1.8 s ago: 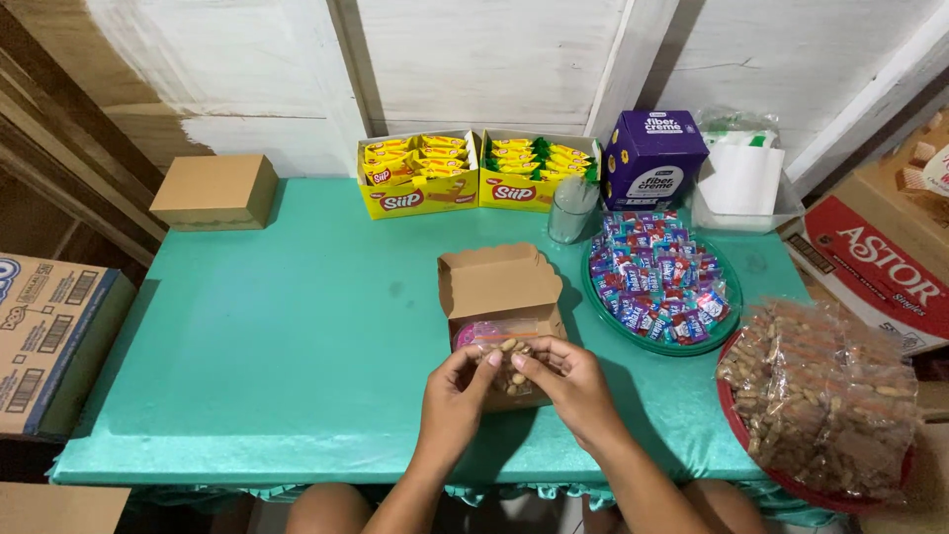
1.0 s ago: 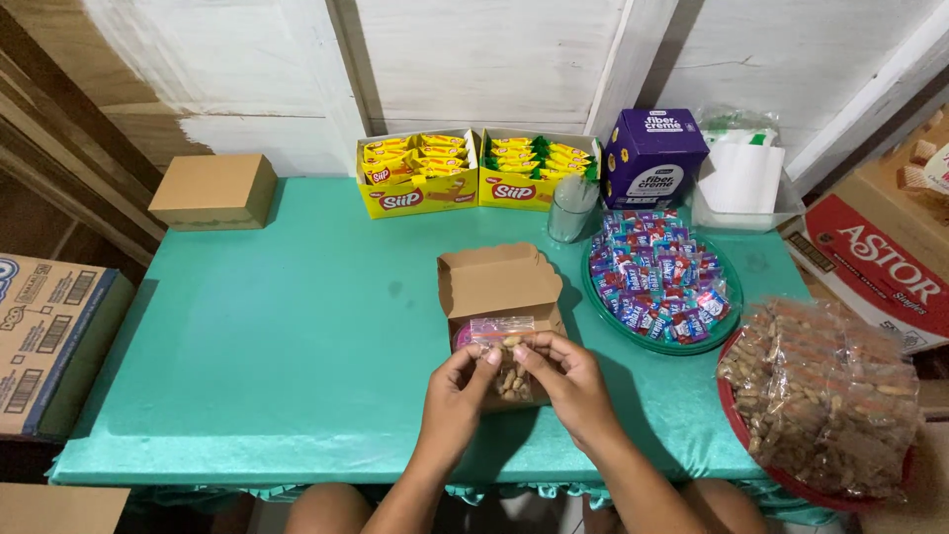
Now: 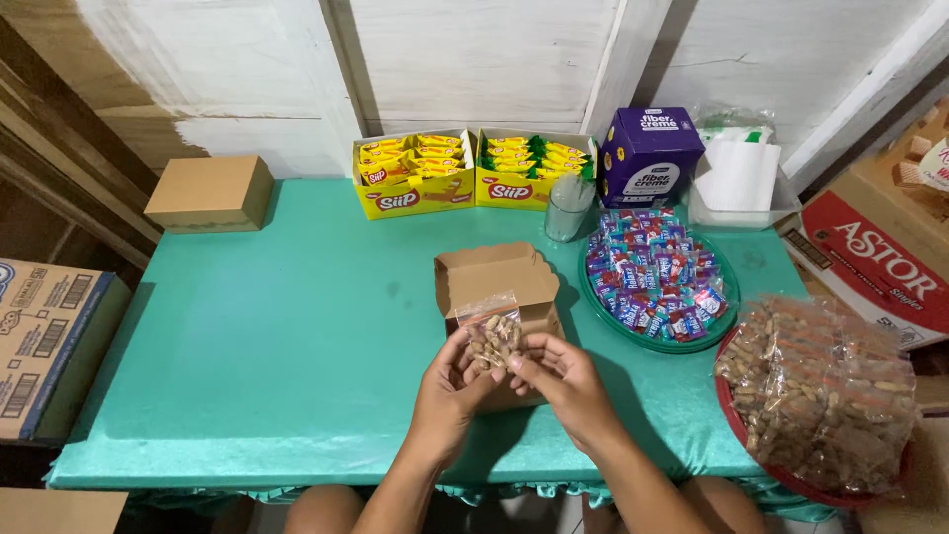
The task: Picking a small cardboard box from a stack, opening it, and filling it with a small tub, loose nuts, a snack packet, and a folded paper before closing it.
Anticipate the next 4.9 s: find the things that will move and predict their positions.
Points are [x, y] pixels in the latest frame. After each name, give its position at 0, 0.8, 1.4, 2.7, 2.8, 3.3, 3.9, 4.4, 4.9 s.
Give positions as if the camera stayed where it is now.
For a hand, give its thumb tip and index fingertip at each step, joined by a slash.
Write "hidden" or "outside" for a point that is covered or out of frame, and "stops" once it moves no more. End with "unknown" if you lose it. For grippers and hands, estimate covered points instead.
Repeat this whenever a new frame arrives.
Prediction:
small clear bag of peanuts: [492, 335] [500, 339] [503, 339] [537, 332] [538, 345] [524, 357] [523, 347] [522, 352] [521, 360]
left hand: [504, 368]/[491, 326] [503, 364]/[499, 347] [494, 356]/[495, 338] [456, 344]/[453, 323] stops
right hand: [512, 363]/[509, 352] [511, 360]/[505, 350] [512, 354]/[506, 351] [542, 331]/[554, 290] [540, 341]/[549, 294] [529, 351]/[523, 309] [542, 351]/[518, 344] [526, 359]/[526, 355] [526, 375]/[521, 373]

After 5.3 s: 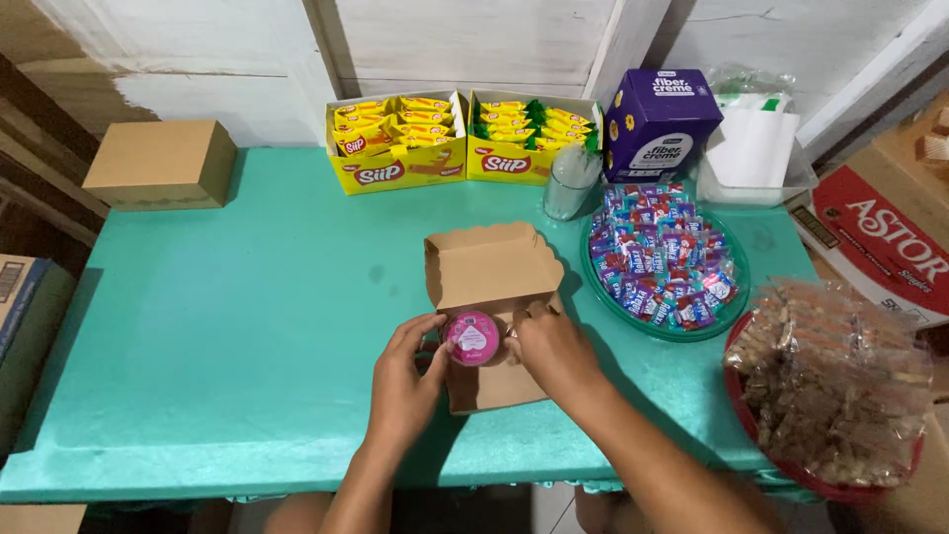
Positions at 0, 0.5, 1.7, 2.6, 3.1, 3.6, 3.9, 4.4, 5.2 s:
small clear pack of purple and blue candies: hidden hidden hidden hidden hidden [735, 222] [640, 281] [526, 355] [532, 355]
right hand: [508, 346]/[523, 324] [516, 347]/[507, 326] [559, 357]/[559, 328] [718, 237]/[719, 219] [700, 255]/[703, 236] [736, 218]/[735, 222] [654, 263]/[664, 262] [553, 330]/[557, 318] [530, 362]/[530, 324]

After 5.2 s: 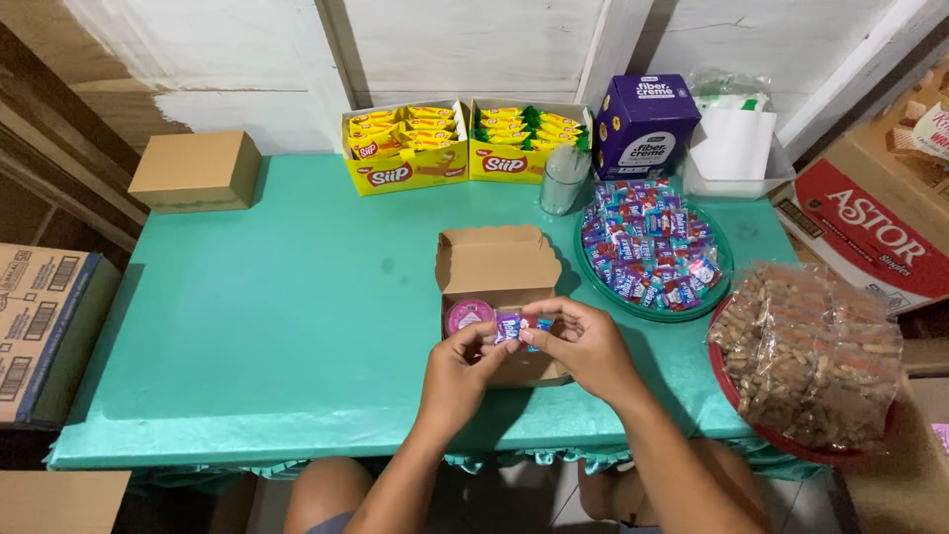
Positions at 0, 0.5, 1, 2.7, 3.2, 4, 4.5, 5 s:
small clear pack of purple and blue candies: [522, 329] [520, 340] [521, 366] hidden hidden [526, 366] stops
yellow Siip snack packet: hidden hidden hidden [383, 150] [375, 159] [464, 245] [486, 360] [482, 368]
left hand: [518, 348]/[506, 331] [498, 348]/[484, 318] [447, 328]/[445, 302] unknown
right hand: [521, 337]/[521, 305] [524, 343]/[513, 332] [526, 364]/[519, 358] [394, 146]/[391, 130] [376, 152]/[368, 135] [463, 253]/[460, 225] [491, 358]/[482, 336] [479, 362]/[475, 349]

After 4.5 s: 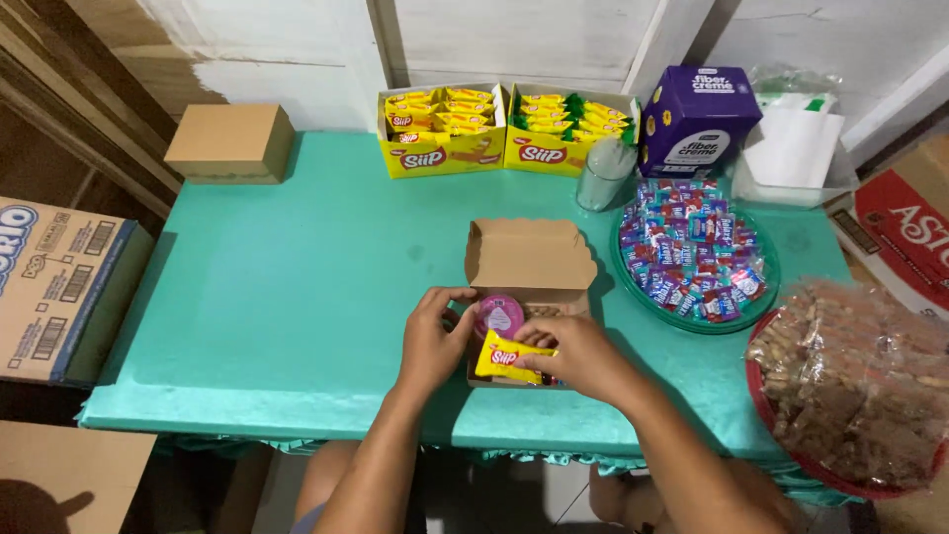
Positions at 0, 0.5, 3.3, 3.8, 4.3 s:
white paper napkin: [790, 147] [790, 147] [783, 149] [784, 152] [883, 118]
right hand: [521, 360]/[512, 336] [508, 363]/[505, 349] [850, 126]/[856, 114] [832, 139]/[845, 138] [948, 70]/outside

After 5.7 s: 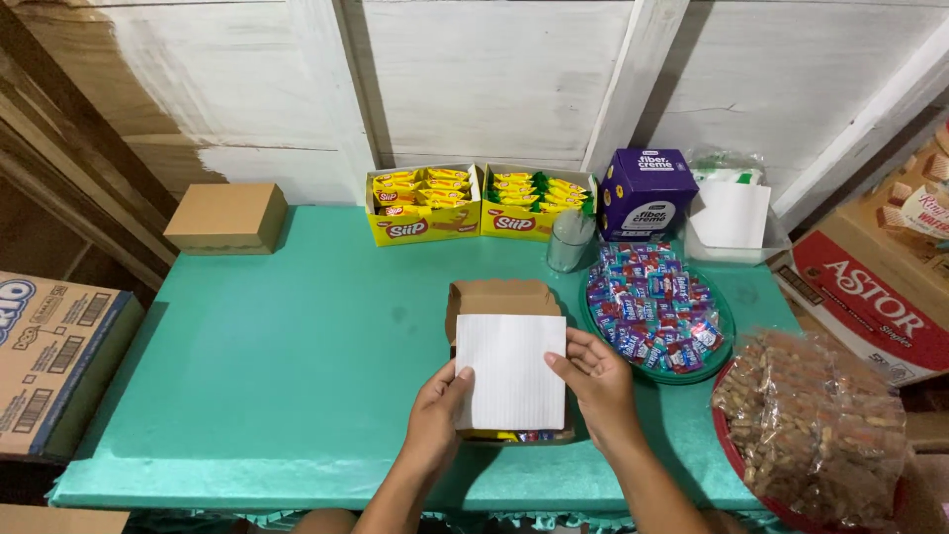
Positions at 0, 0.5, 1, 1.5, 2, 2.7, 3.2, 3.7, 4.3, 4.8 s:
white paper napkin: [510, 371] [497, 376] [482, 375] [479, 376] [483, 382] [492, 371] [504, 393] [502, 385] [520, 360] [504, 380]
left hand: [469, 370]/[487, 353] [463, 366]/[476, 348] [459, 365]/[475, 349] [473, 383]/[467, 346] [479, 392]/[465, 342] [482, 381]/[481, 360] [484, 383]/[465, 416] [490, 388]/[484, 412] [506, 409]/[504, 391] [493, 393]/[495, 379]
right hand: [550, 358]/[560, 331] [521, 388]/[510, 376] [493, 404]/[480, 398] [522, 397]/[512, 368] [516, 389]/[510, 372] [515, 390]/[516, 384] [509, 403]/[506, 396] [517, 383]/[515, 379] [541, 364]/[546, 353] [522, 382]/[525, 374]

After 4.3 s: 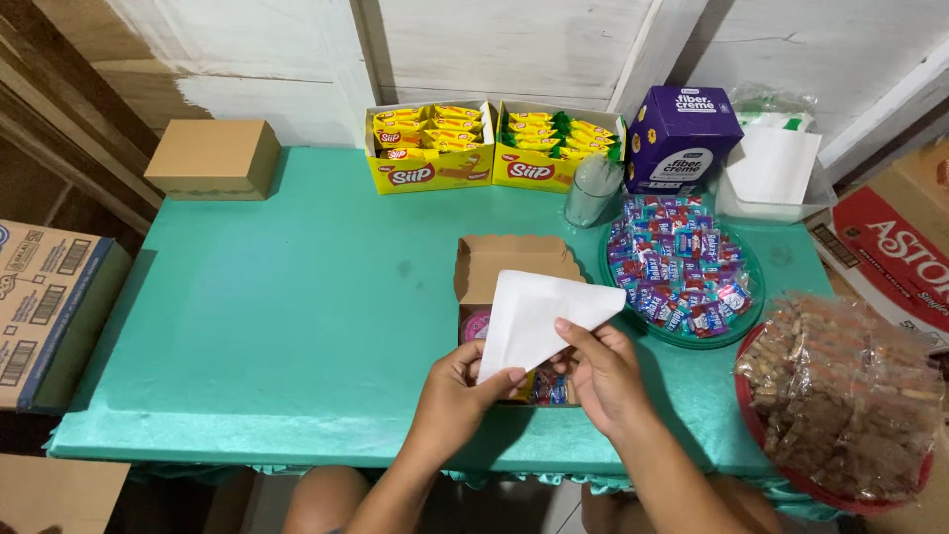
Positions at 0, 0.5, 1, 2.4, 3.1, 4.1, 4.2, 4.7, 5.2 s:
white paper napkin: [535, 322] [518, 342] [495, 351] [491, 347] [489, 351] [494, 336] [495, 336] [494, 342] [496, 349]
left hand: [520, 373]/[517, 354] [506, 356]/[508, 341] [496, 345]/[499, 354] [478, 341]/[491, 358] [476, 339]/[489, 358] [487, 351]/[502, 334] [487, 352]/[502, 330] [517, 364]/[496, 330] [501, 352]/[490, 324]
right hand: [558, 326]/[563, 314] [537, 345]/[540, 336] [534, 360]/[537, 350] [530, 358]/[534, 350] [526, 352]/[517, 345] [536, 350]/[537, 347] [539, 346]/[537, 343] [536, 343]/[542, 313] [531, 352]/[533, 346]

